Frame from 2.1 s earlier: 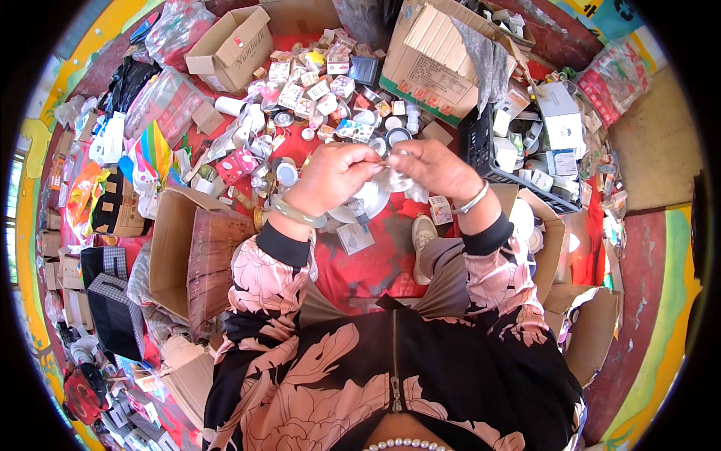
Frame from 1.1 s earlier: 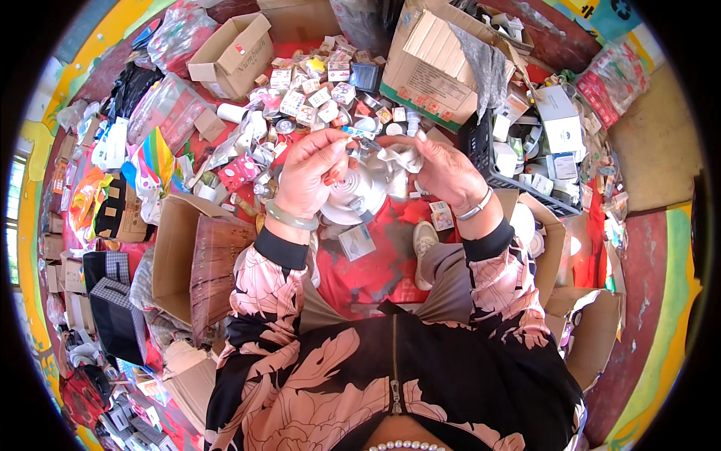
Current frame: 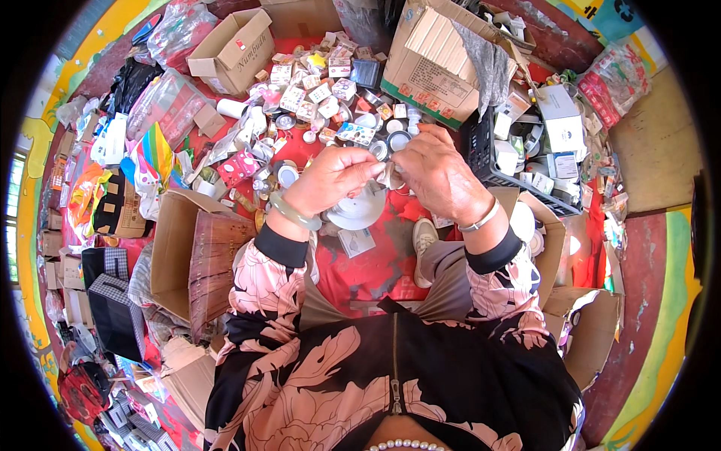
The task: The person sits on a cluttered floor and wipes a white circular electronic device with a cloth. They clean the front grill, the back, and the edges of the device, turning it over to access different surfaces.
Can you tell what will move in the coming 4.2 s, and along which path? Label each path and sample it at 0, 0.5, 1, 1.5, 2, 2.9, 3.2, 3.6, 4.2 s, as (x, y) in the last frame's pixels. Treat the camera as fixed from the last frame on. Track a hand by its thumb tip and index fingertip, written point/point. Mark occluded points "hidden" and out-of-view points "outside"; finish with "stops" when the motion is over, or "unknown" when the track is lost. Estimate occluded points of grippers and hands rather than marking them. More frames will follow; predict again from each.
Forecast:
white round downlight with wired driver: (355, 202) (352, 202) (360, 200) (362, 214) (361, 209) (355, 205) (360, 224) (350, 220) (390, 217)
crumpled grayish-white cloth: (393, 176) (399, 174) (398, 170) (487, 104) (448, 110) (371, 150) (397, 135) (436, 124) (367, 150)
left hand: (376, 168)/(376, 178) (372, 171)/(372, 182) (374, 169)/(373, 179) (348, 154)/(376, 150) (374, 162)/(393, 157) (385, 165)/(391, 146) (404, 180)/(414, 165) (412, 176)/(404, 153) (386, 161)/(399, 161)
right hand: (407, 175)/(399, 165) (417, 172)/(409, 157) (408, 168)/(405, 158) (508, 111)/(492, 96) (471, 114)/(447, 105) (388, 164)/(376, 128) (408, 134)/(411, 110) (435, 116)/(434, 109) (384, 139)/(381, 119)

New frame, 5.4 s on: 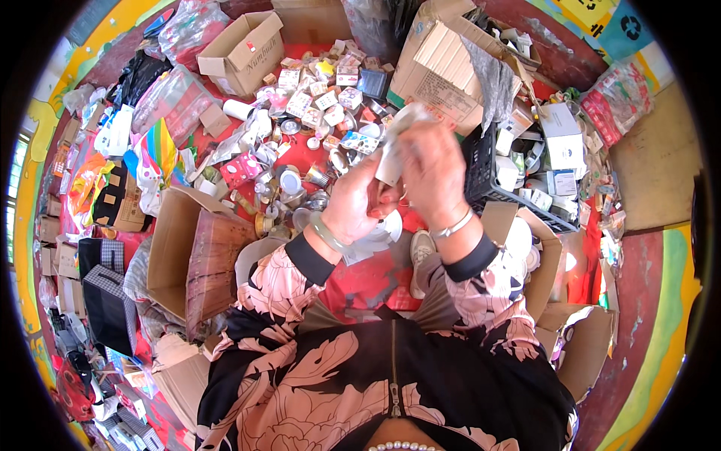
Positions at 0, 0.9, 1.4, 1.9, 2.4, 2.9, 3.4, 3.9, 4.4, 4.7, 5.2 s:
white round downlight with wired driver: (377, 228) (382, 227) (369, 212) (372, 224) (358, 194) (389, 170) (390, 164) (361, 144) (354, 154) (359, 149) (379, 159)
crumpled grayish-white cloth: (402, 133) (484, 118) (407, 130) (401, 136) (379, 183) (436, 170) (444, 173) (462, 157) (363, 132) (361, 138) (405, 142)
left hand: (372, 154)/(397, 156) (347, 135)/(381, 147) (343, 134)/(377, 125) (334, 123)/(372, 116) (302, 109)/(339, 96) (337, 125)/(359, 125) (324, 132)/(397, 129) (309, 126)/(357, 111) (313, 134)/(357, 122) (317, 134)/(364, 120) (341, 139)/(386, 125)
right hand: (403, 143)/(405, 136) (486, 115)/(489, 112) (404, 128)/(412, 115) (400, 136)/(405, 124) (361, 187)/(366, 170) (440, 129)/(420, 139) (460, 134)/(435, 142) (465, 127)/(455, 127) (372, 185)/(359, 151) (368, 178)/(360, 162) (422, 147)/(420, 137)

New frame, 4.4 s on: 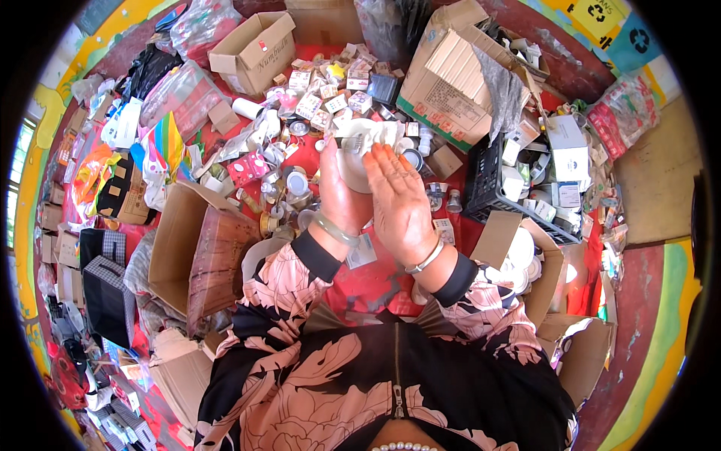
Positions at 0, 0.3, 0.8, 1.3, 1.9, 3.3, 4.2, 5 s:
white round downlight with wired driver: (366, 158) (371, 154) (391, 164) (387, 155) (374, 152) (373, 157) (367, 125) (385, 145)
crumpled grayish-white cloth: (376, 136) (374, 142) (417, 149) (455, 146) (377, 148) (420, 160) (399, 157) (424, 179)
left hand: (325, 137)/(370, 126) (330, 137)/(377, 124) (355, 143)/(399, 131) (337, 128)/(398, 124) (333, 131)/(381, 122) (333, 135)/(364, 123) (322, 121)/(358, 102) (340, 129)/(373, 114)
right hand: (382, 190)/(371, 156) (379, 183)/(372, 167) (433, 155)/(432, 144) (465, 143)/(463, 135) (381, 199)/(366, 177) (430, 154)/(422, 148) (400, 152)/(405, 127) (426, 144)/(415, 138)

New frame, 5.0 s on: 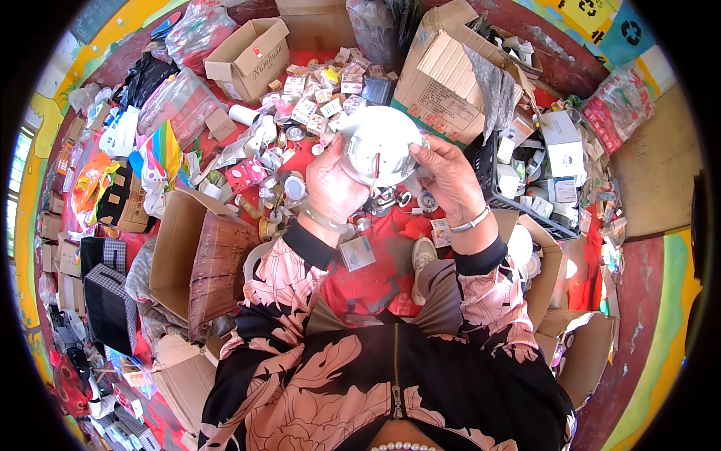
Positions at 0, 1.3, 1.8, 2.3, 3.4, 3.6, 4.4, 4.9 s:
white round downlight with wired driver: (379, 147) (386, 173) (387, 172) (385, 172) (373, 163) (377, 167) (383, 171) (378, 169)
crumpled grayish-white cloth: (418, 178) (389, 135) (405, 138) (392, 168) (387, 167) (401, 147) (372, 181) (399, 153)
left hand: (335, 132)/(367, 117) (398, 172)/(396, 144) (399, 180)/(394, 139) (384, 175)/(381, 147) (380, 166)/(374, 135) (374, 162)/(383, 135) (387, 173)/(383, 141) (388, 177)/(377, 143)
right hand: (419, 144)/(408, 139) (396, 154)/(395, 138) (406, 157)/(404, 146) (396, 160)/(390, 149) (392, 179)/(384, 168) (401, 166)/(395, 157) (383, 181)/(376, 173) (396, 170)/(391, 161)

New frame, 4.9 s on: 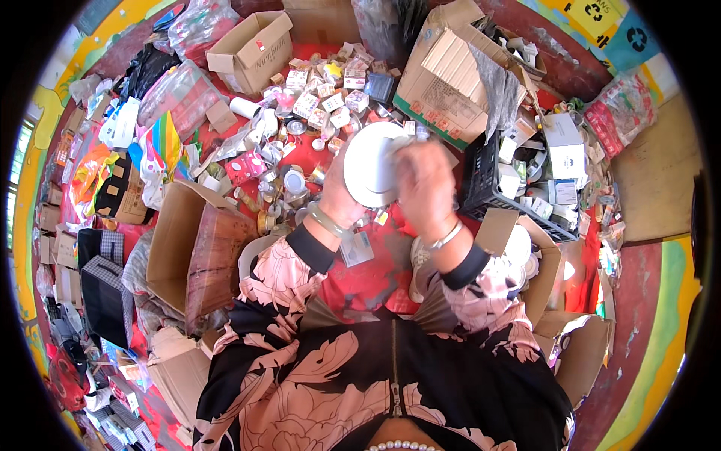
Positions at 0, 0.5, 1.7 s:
crumpled grayish-white cloth: (401, 149) (414, 136) (397, 144)
left hand: (389, 172)/(379, 138) (391, 165)/(390, 131) (366, 153)/(374, 135)
right hand: (397, 165)/(392, 157) (405, 148)/(410, 138) (415, 139)/(415, 130)

